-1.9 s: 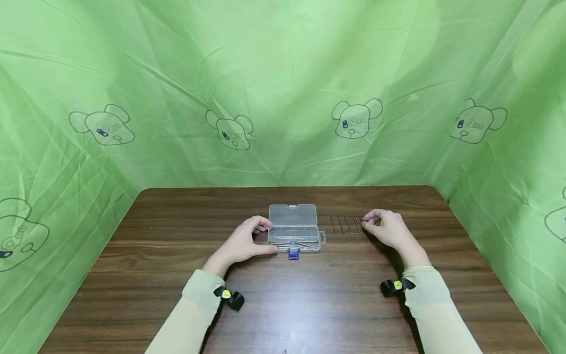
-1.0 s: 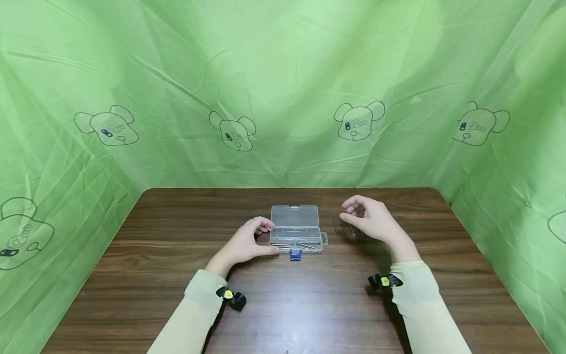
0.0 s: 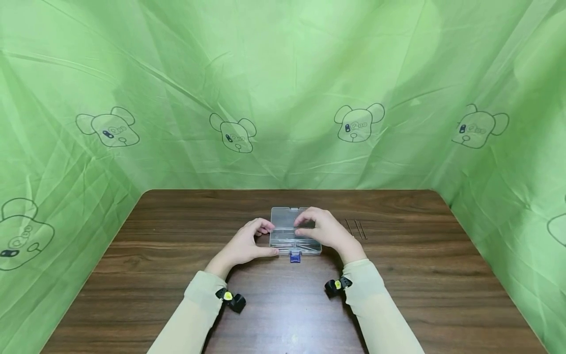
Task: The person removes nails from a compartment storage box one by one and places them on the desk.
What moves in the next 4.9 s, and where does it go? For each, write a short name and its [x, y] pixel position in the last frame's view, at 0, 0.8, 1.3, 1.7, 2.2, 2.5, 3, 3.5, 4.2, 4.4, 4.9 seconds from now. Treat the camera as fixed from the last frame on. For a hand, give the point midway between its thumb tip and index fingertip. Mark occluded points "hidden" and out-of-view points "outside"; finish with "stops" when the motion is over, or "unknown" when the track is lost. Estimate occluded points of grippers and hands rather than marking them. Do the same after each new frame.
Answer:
thin metal nail: hidden [295, 237] [296, 236] [297, 236] [296, 234] [296, 229] [318, 214] [341, 209] [372, 216] [371, 222] [369, 227]
right hand: [294, 231] [296, 239] [299, 240] [299, 239] [298, 238] [298, 231] [319, 219] [345, 214] [375, 223] [374, 228] [373, 233]

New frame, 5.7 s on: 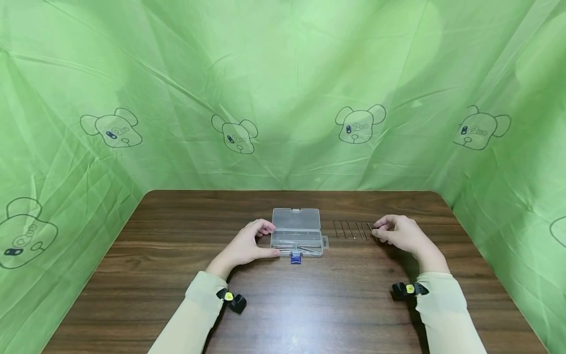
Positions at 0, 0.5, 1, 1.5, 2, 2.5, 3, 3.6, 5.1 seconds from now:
thin metal nail: hidden hidden hidden hidden hidden [291, 240] [292, 237] [294, 239] [379, 216]
right hand: [374, 231] [363, 224] [324, 215] [296, 220] [288, 239] [288, 241] [291, 242] [294, 244] [381, 219]

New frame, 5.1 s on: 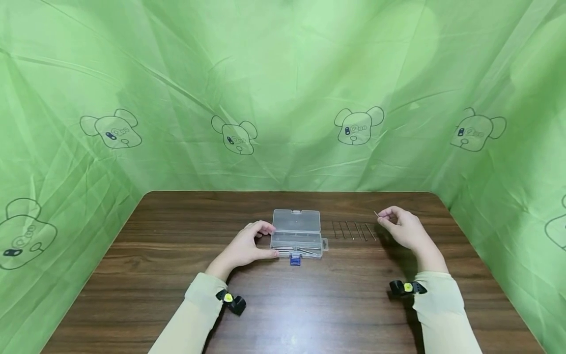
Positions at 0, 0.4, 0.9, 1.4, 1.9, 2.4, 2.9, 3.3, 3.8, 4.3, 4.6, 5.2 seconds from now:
thin metal nail: [378, 216] [378, 227] stops
thin metal nail: hidden hidden hidden hidden hidden hidden hidden hidden hidden hidden [278, 247] [278, 230]
right hand: [379, 219] [379, 228] [378, 232] [379, 231] [372, 221] [319, 226] [282, 239] [276, 251] [277, 251] [278, 251] [278, 250] [277, 231]

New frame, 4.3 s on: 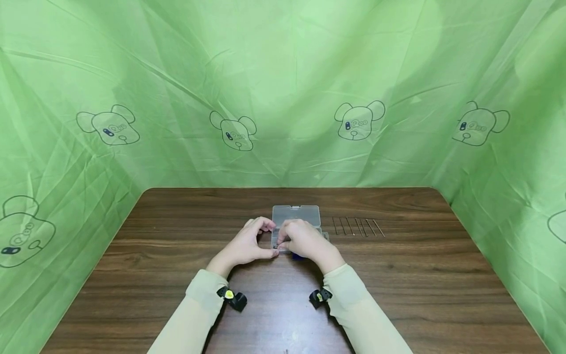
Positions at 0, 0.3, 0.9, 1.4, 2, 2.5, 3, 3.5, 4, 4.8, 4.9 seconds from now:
thin metal nail: hidden [279, 244] [279, 227] [289, 220] [326, 203] [361, 205] [386, 214] [386, 222] [385, 226] stops
right hand: [279, 248] [278, 246] [277, 228] [287, 222] [325, 207] [362, 207] [388, 216] [388, 225] [388, 228] [382, 216] [372, 215]

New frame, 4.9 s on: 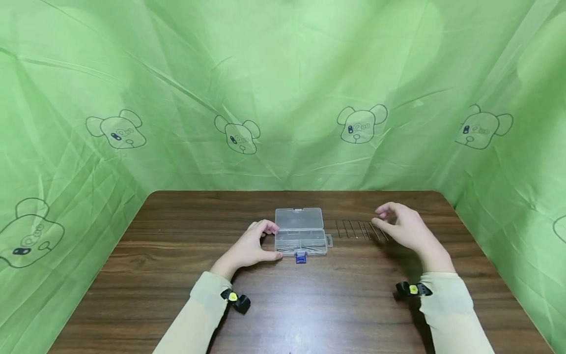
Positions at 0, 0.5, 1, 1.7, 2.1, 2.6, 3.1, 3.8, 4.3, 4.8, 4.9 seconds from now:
thin metal nail: hidden hidden hidden hidden hidden [283, 248] [284, 236] [307, 214] [341, 223] [342, 244] [344, 247]
right hand: [375, 218] [305, 234] [282, 246] [280, 251] [282, 250] [282, 250] [281, 240] [307, 219] [341, 225] [344, 249] [345, 252]

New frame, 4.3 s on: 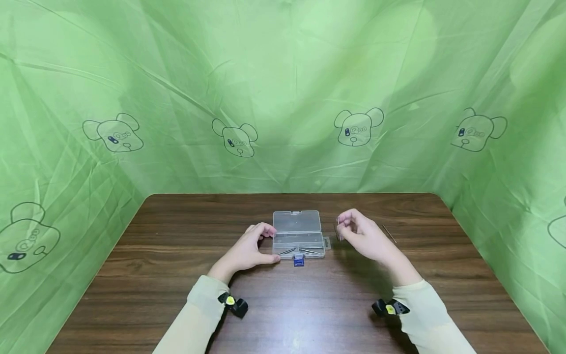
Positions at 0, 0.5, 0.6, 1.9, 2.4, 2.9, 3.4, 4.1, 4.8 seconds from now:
thin metal nail: [338, 225] [340, 246] [341, 249] [344, 263] [344, 263] hidden hidden hidden hidden
right hand: [338, 227] [342, 251] [342, 254] [337, 247] [304, 241] [281, 249] [281, 254] [281, 254] [277, 241]

